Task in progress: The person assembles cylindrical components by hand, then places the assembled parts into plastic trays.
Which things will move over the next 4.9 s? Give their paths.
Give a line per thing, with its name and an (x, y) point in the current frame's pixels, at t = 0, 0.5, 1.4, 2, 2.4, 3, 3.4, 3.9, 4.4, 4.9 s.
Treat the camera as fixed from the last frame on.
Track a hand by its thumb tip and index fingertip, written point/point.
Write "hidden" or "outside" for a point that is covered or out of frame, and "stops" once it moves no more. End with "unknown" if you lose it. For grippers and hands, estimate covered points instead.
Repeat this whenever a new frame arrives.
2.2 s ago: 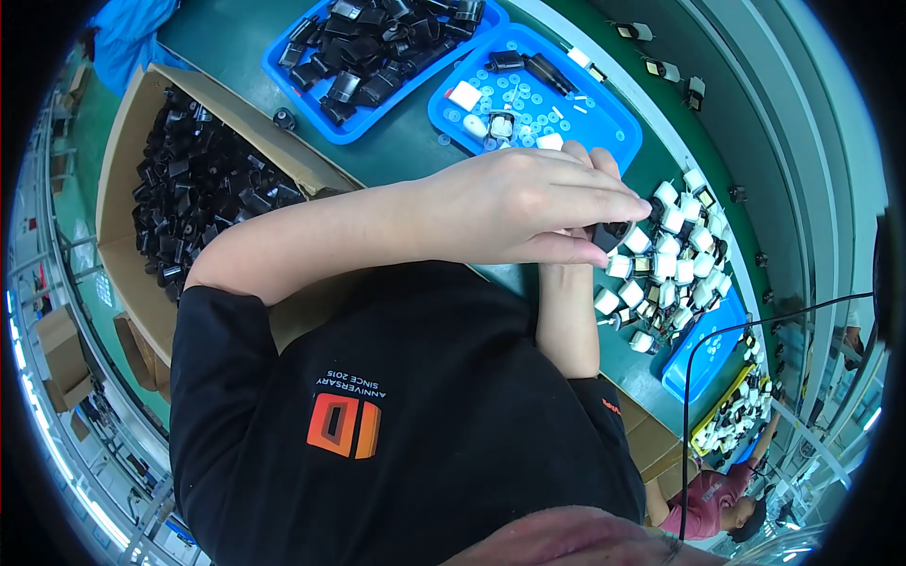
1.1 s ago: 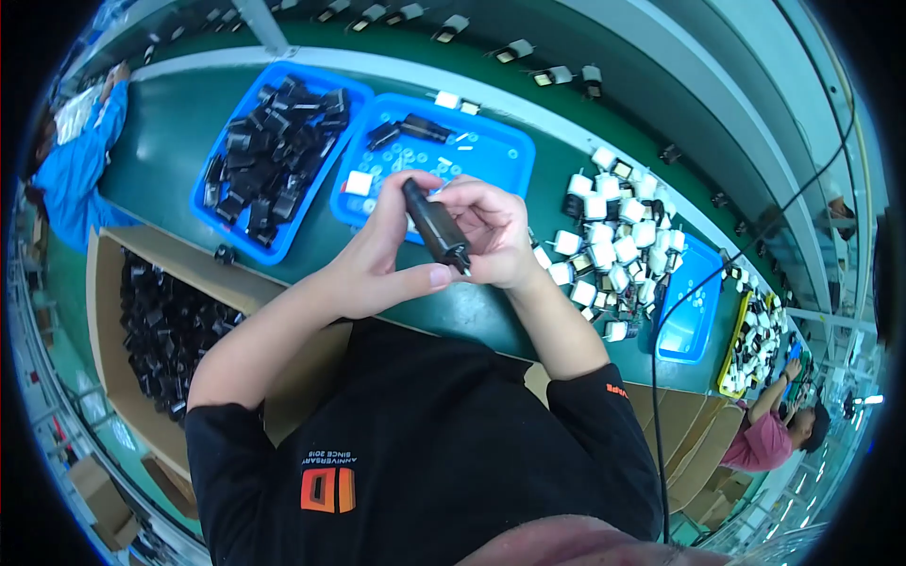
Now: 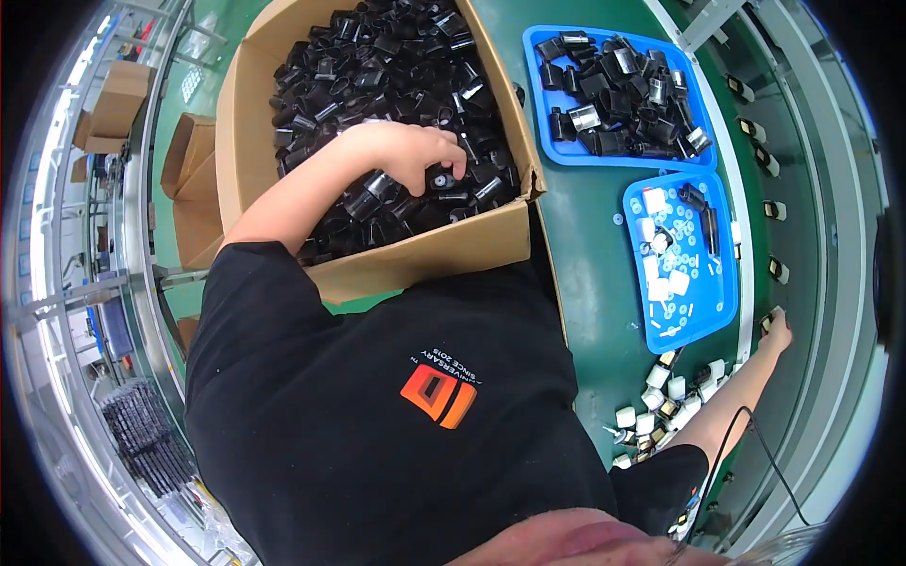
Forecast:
dark plastic shell: (442, 178) (445, 148) (691, 288) (693, 290) (697, 358) (697, 360) (699, 354) (702, 356) (706, 332) (697, 327)
white and gold core with black base: (772, 320) (766, 330) (706, 330) (704, 316) hidden hidden hidden hidden (721, 294) (717, 295)
left hand: (420, 184)/(453, 169) (445, 169)/(456, 142) (668, 298)/(725, 291) (672, 315)/(714, 292) (684, 367)/(727, 353) (683, 367)/(731, 358) (684, 363)/(727, 349) (682, 357)/(725, 351) (670, 344)/(747, 272) (670, 347)/(720, 290)
right hand: (778, 309)/(778, 314) (766, 346)/(778, 327) (697, 319)/(715, 318) (699, 319)/(722, 297) (705, 343)/(701, 317) (715, 340)/(697, 306) (713, 354)/(700, 307) (707, 370)/(717, 312) (694, 369)/(728, 294) (665, 347)/(716, 304)

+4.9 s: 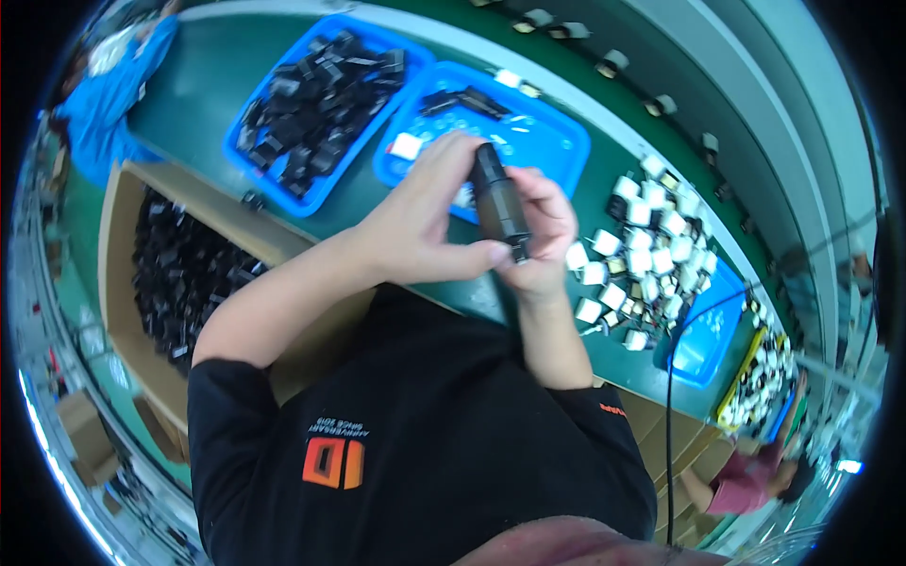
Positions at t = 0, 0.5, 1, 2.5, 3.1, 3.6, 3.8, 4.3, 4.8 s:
dark plastic shell: (503, 215) (642, 93) hidden hidden hidden hidden hidden hidden hidden
dark plastic shell: hidden hidden hidden (427, 210) (438, 208) (528, 232) (535, 237) (481, 221) (503, 212)
white and gold core with black base: hidden hidden hidden (498, 205) (492, 203) hidden hidden hidden (481, 165)
left hand: (494, 260)/(491, 159) (487, 226)/(462, 85) (218, 257)/(218, 246) (427, 232)/(444, 181) (437, 231)/(448, 182) (521, 265)/(542, 203) (521, 260)/(555, 203) (475, 242)/(514, 191) (495, 284)/(478, 141)
right hand: (487, 266)/(505, 173) (643, 103)/(652, 81) (617, 61)/(634, 59) (473, 219)/(483, 188) (469, 213)/(478, 186) (541, 198)/(518, 182) (556, 215)/(522, 193) (495, 244)/(521, 162) (468, 265)/(500, 159)

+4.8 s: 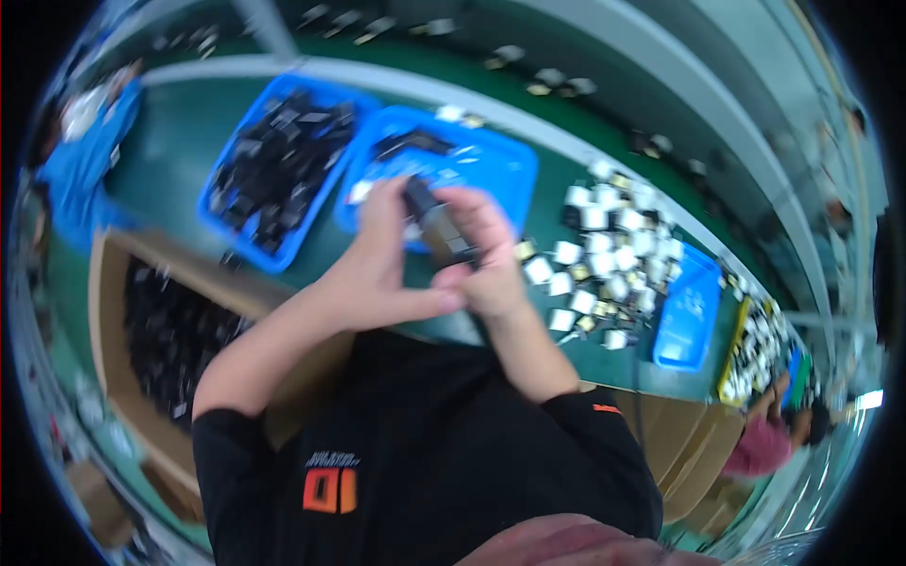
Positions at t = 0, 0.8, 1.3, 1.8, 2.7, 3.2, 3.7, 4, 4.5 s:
dark plastic shell: (447, 238) (581, 112) hidden hidden hidden hidden hidden hidden hidden
dark plastic shell: hidden hidden (243, 345) (264, 340) (388, 234) (403, 237) (425, 245) (487, 254) (496, 255)
white and gold core with black base: hidden hidden hidden (553, 76) (471, 240) (455, 233) (448, 232) hidden hidden
left hand: (453, 304)/(415, 177) (372, 266)/(299, 147) (249, 351)/(246, 334) (270, 349)/(257, 335) (392, 256)/(390, 212) (398, 257)/(403, 216) (433, 276)/(441, 215) (482, 288)/(479, 229) (483, 285)/(486, 225)
right hand: (426, 292)/(436, 191) (577, 123)/(582, 102) (539, 65)/(554, 64) (555, 86)/(550, 67) (452, 250)/(461, 226) (436, 244)/(443, 223) (454, 237)/(452, 212) (494, 234)/(477, 212) (505, 234)/(477, 214)

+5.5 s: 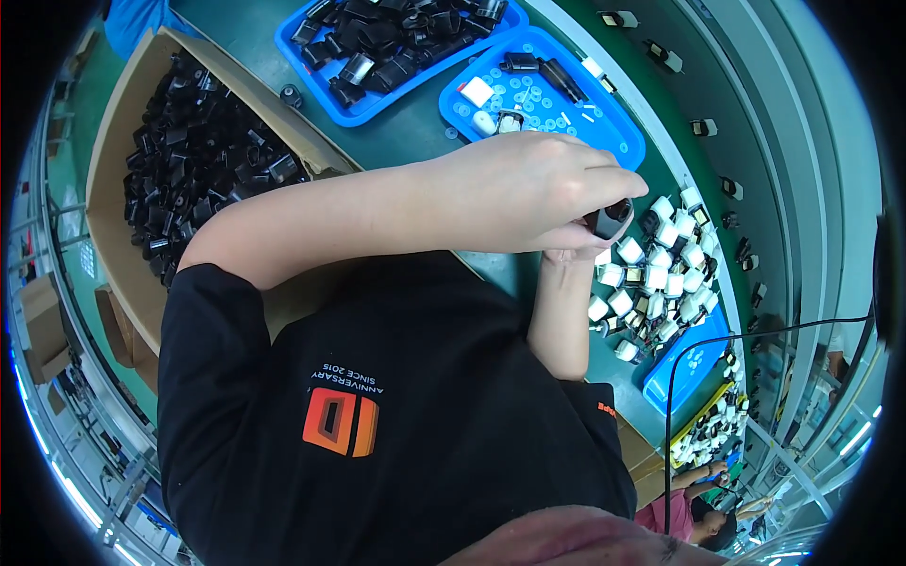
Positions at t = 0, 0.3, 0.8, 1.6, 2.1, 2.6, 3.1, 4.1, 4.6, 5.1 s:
dark plastic shell: (610, 218) (592, 212) (583, 186) (591, 172) (710, 111) hidden hidden hidden hidden hidden
dark plastic shell: hidden hidden hidden hidden hidden (315, 159) (261, 156) (513, 147) (459, 66) (408, 4)
white and gold core with black base: hidden hidden hidden hidden hidden hidden (673, 128) (621, 183) (629, 170) (600, 150)
left hand: (589, 237)/(633, 194) (576, 234)/(635, 195) (578, 252)/(589, 105) (583, 219)/(591, 87) (275, 114)/(251, 56) (292, 181)/(289, 150) (266, 157)/(256, 105) (535, 174)/(583, 127) (436, 16)/outside (267, 194)/(269, 169)
right hand: (628, 202)/(609, 173) (619, 213)/(622, 162) (561, 234)/(597, 140) (586, 189)/(622, 125) (692, 107)/(700, 108) (684, 91)/(692, 95) (680, 139)/(689, 112) (601, 188)/(632, 158) (622, 179)/(645, 164) (603, 158)/(621, 145)

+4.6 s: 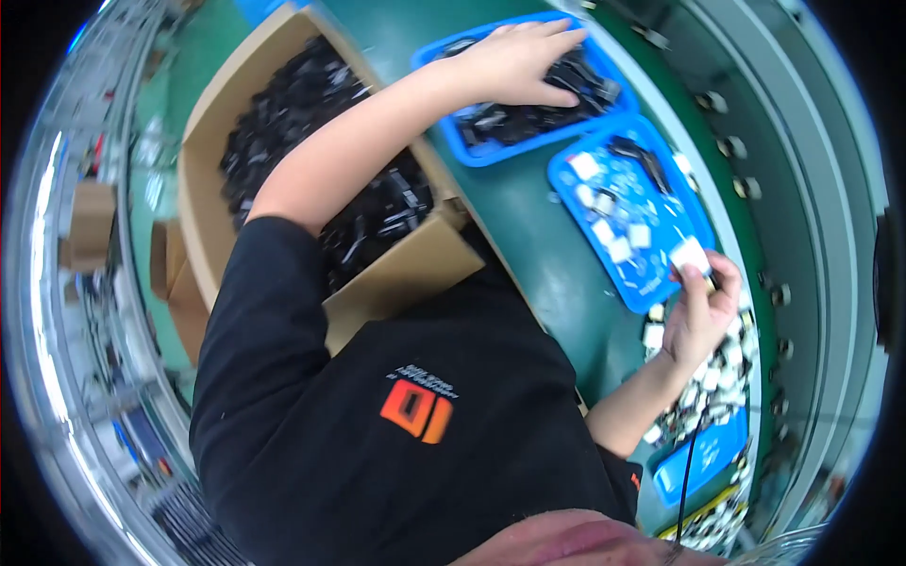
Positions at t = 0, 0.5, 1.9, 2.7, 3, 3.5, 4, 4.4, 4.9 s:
dark plastic shell: (577, 134) (543, 63) stops
white and gold core with black base: (695, 265) (675, 242) (671, 262) hidden hidden hidden (677, 220) (669, 208) hidden
dark plastic shell: hidden (373, 182) (641, 224) (676, 300) (677, 303) (666, 275) (677, 269) (662, 253) (781, 301)
left hand: (570, 91)/(582, 45) (372, 196)/(380, 175) (635, 244)/(655, 219) (663, 315)/(711, 282) (662, 311)/(713, 285) (647, 284)/(708, 242) (652, 313)/(685, 200) (646, 285)/(677, 185) (431, 130)/(423, 59)
right hand: (687, 272)/(709, 262) (676, 250)/(693, 242) (651, 254)/(672, 243) (673, 274)/(665, 241) (678, 272)/(667, 234) (647, 282)/(677, 223) (677, 304)/(678, 227) (646, 274)/(675, 219) (763, 284)/(776, 283)

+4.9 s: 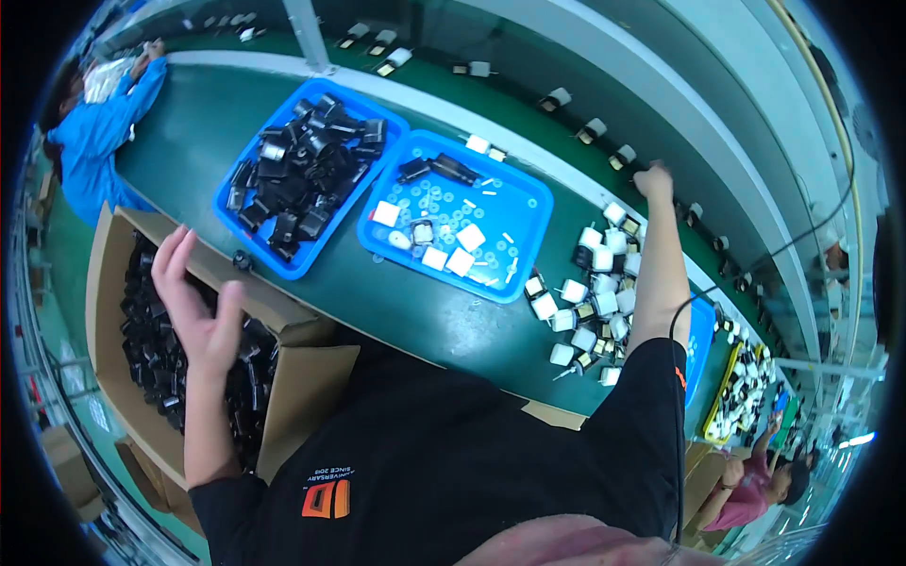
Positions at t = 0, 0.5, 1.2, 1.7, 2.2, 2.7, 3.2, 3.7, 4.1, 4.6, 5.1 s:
dark plastic shell: hidden (262, 324) (237, 311) (403, 282) (421, 256) (429, 268) (509, 284) (521, 285) stops
white and gold core with black base: hidden (595, 114) (485, 243) (463, 274) (478, 255) (472, 260) hidden hidden hidden hidden hidden
left hand: (234, 288)/(192, 240) (267, 341)/(261, 313) (267, 331)/(239, 295) (407, 305)/(415, 253) (419, 279)/(435, 227) (424, 288)/(442, 235) (506, 313)/(524, 255) (515, 314)/(532, 252) (504, 316)/(534, 256) stops
right hand: (631, 167)/(643, 156) (582, 114)/(599, 111) (490, 259)/(498, 221) (441, 285)/(447, 259) (454, 267)/(468, 241) (447, 271)/(457, 245) (512, 258)/(493, 239) (532, 244)/(497, 237) (535, 242)/(499, 236) (536, 236)/(499, 230) (537, 246)/(501, 236)

